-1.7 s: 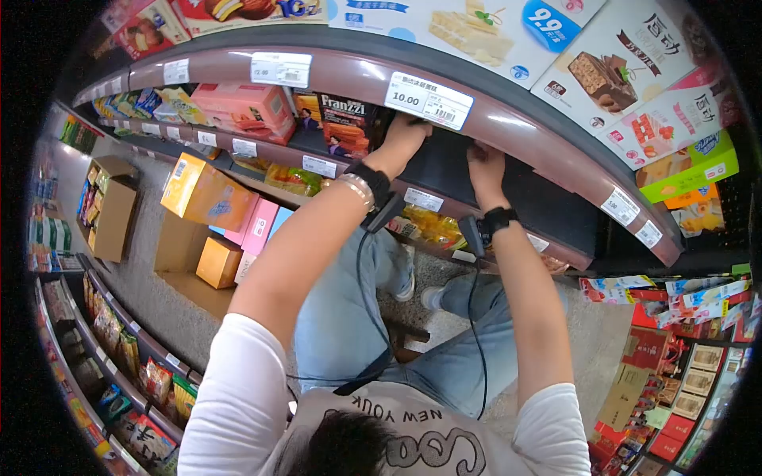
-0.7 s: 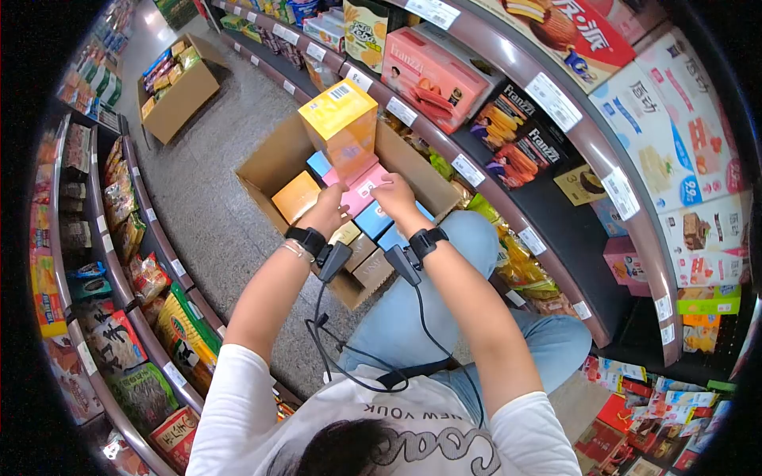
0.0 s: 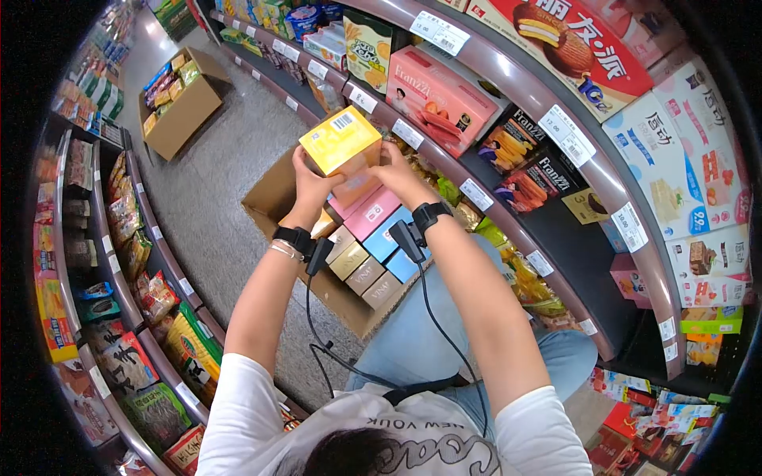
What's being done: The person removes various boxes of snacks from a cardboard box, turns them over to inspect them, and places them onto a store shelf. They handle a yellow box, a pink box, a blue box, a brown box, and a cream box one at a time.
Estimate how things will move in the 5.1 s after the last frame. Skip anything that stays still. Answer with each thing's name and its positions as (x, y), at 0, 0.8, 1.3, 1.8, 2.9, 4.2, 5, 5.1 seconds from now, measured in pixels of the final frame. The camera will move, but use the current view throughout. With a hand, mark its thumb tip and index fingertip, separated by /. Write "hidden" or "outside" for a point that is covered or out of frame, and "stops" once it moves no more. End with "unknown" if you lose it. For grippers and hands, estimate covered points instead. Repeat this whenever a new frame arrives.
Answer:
yellow Ameria snack box: (344, 152) (425, 224) (579, 347) (584, 364) (582, 349) (598, 360) (612, 370) (614, 376)
left hand: (342, 176)/(307, 144) (408, 234)/(393, 173) (576, 361)/(589, 297) (563, 387)/(581, 333) (569, 346)/(571, 314) (574, 356)/(582, 329) (568, 391)/(593, 327) (572, 386)/(598, 329)
right hand: (364, 170)/(375, 143) (467, 290)/(477, 211) (560, 389)/(585, 343) (567, 400)/(589, 364) (570, 380)/(583, 357) (569, 382)/(596, 354) (563, 383)/(602, 367) (571, 384)/(604, 371)

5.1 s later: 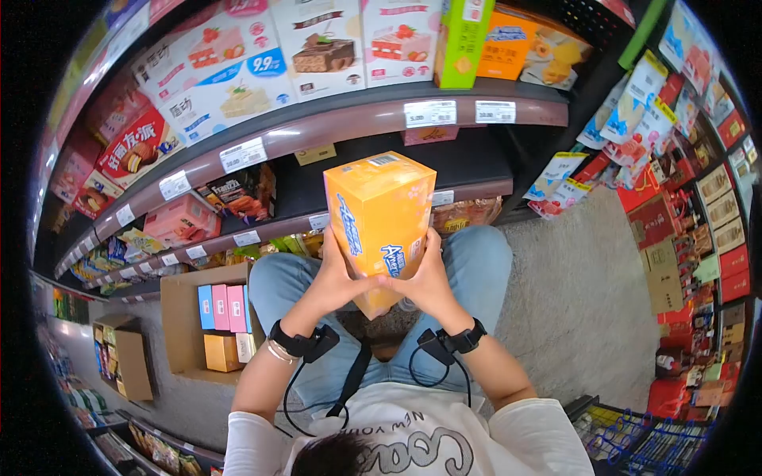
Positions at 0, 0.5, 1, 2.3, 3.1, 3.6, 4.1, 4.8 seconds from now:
yellow Ameria snack box: (380, 230) (450, 196) (487, 165) (473, 147) (483, 141) (479, 133) stops
left hand: (383, 278)/(343, 216) (452, 202)/(424, 158) (489, 159)/(469, 128) (474, 151)/(472, 131) (432, 164)/(429, 153) (269, 239)/(267, 228) (213, 335)/(214, 333) (257, 341)/(251, 329)
right hand: (378, 278)/(422, 225) (459, 211)/(480, 195) (507, 162)/(521, 150) (491, 131)/(511, 116) (472, 144)/(480, 142) (292, 243)/(296, 235) (211, 323)/(213, 317) (232, 303)/(239, 293)

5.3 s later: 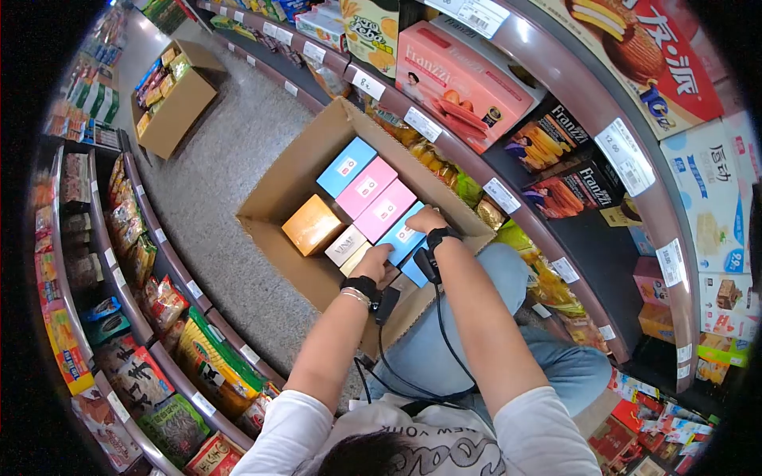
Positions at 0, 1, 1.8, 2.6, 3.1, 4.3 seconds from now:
blue dorayaki snack box: (402, 234) (390, 230) (553, 329) (563, 333) (569, 357) (573, 356)
left hand: (390, 255)/(391, 250) (384, 259)/(366, 234) (537, 326)/(483, 222) (550, 369)/(545, 311) (568, 377)/(578, 331) (568, 373)/(577, 326)
right hand: (409, 223)/(426, 214) (394, 229)/(421, 189) (583, 366)/(634, 291) (578, 364)/(582, 327) (560, 393)/(598, 321) (558, 387)/(591, 328)

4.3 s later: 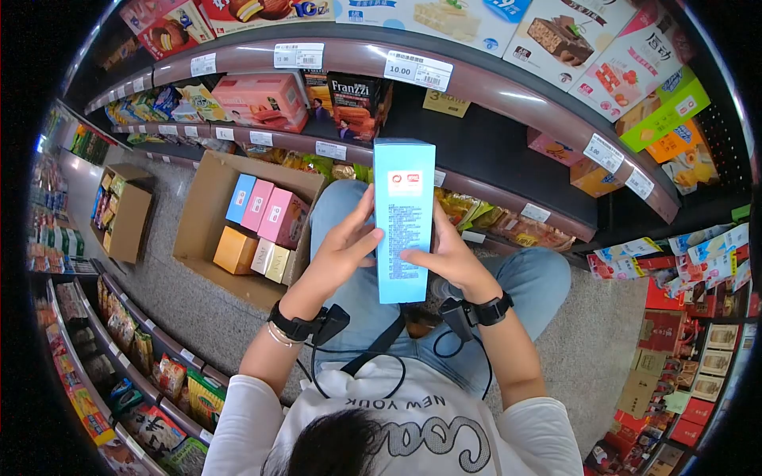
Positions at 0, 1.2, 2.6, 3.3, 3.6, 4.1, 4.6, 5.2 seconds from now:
blue dorayaki snack box: (404, 220) (419, 219) (508, 149) (491, 141) hidden hidden hidden (506, 123)
left hand: (382, 230)/(370, 186) (386, 221)/(367, 175) (490, 142)/(475, 114) (472, 130)/(475, 111) (470, 133)/(473, 121) (462, 124)/(467, 111) (472, 121)/(473, 107) (418, 138)/(420, 135)
right hand: (403, 257)/(416, 187) (444, 255)/(459, 199) (522, 157)/(549, 140) (507, 139)/(524, 136) (523, 137)/(530, 139) (519, 129)/(527, 128) (529, 132)/(528, 137) (445, 148)/(447, 152)

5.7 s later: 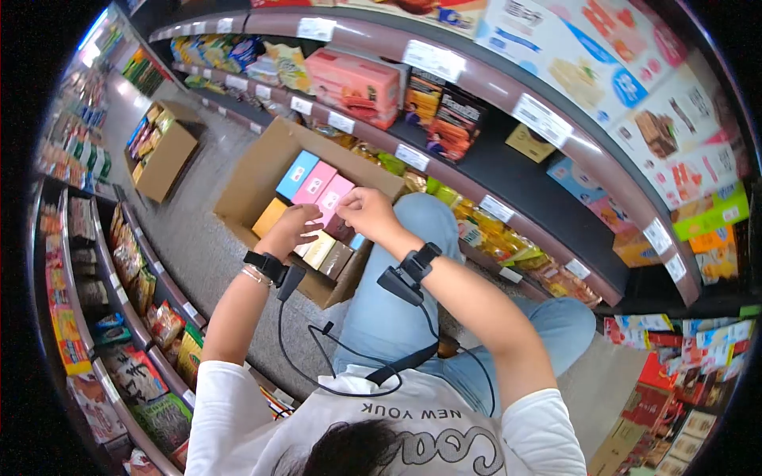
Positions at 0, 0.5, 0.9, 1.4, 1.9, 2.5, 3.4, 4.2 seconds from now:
pink dorayaki snack box: (335, 201) (335, 201) (331, 199) (340, 204) (339, 194) (333, 188) (361, 164) (448, 180)
left hand: (315, 206)/(318, 209) (325, 208)/(321, 206) (316, 205)/(319, 211) (321, 211)/(325, 211) (345, 206)/(330, 205) (335, 206)/(314, 199) (316, 159)/(288, 83) (430, 188)/(410, 142)
right hand: (336, 209)/(342, 209) (332, 187)/(343, 181) (340, 189)/(353, 184) (343, 195)/(357, 192) (347, 187)/(355, 191) (339, 186)/(346, 188) (395, 198)/(403, 135) (461, 220)/(479, 182)

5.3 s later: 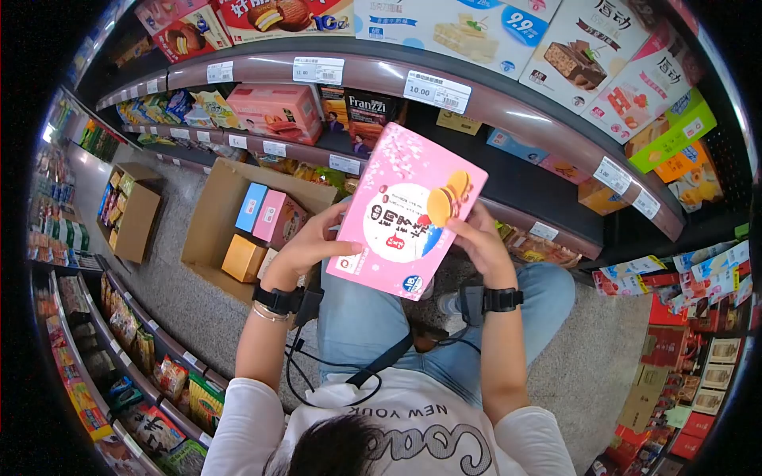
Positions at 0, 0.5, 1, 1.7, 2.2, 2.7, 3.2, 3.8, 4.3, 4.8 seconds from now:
pink dorayaki snack box: (406, 212) (410, 214) (405, 201) (395, 203) (370, 189) (357, 189) (334, 186) (496, 227) (580, 210) (573, 194)
left hand: (361, 249)/(359, 206) (365, 241)/(357, 174) (374, 236)/(349, 176) (393, 232)/(381, 183) (358, 237)/(326, 165) (357, 251)/(320, 177) (360, 249)/(302, 205) (474, 254)/(469, 187) (570, 209)/(570, 160) (566, 187)/(556, 158)
right hand: (450, 221)/(454, 193) (465, 249)/(473, 191) (436, 204)/(460, 172) (398, 239)/(405, 194) (377, 269)/(397, 186) (368, 261)/(383, 192) (358, 267)/(370, 204) (498, 254)/(524, 219) (582, 224)/(602, 210) (578, 205)/(608, 196)

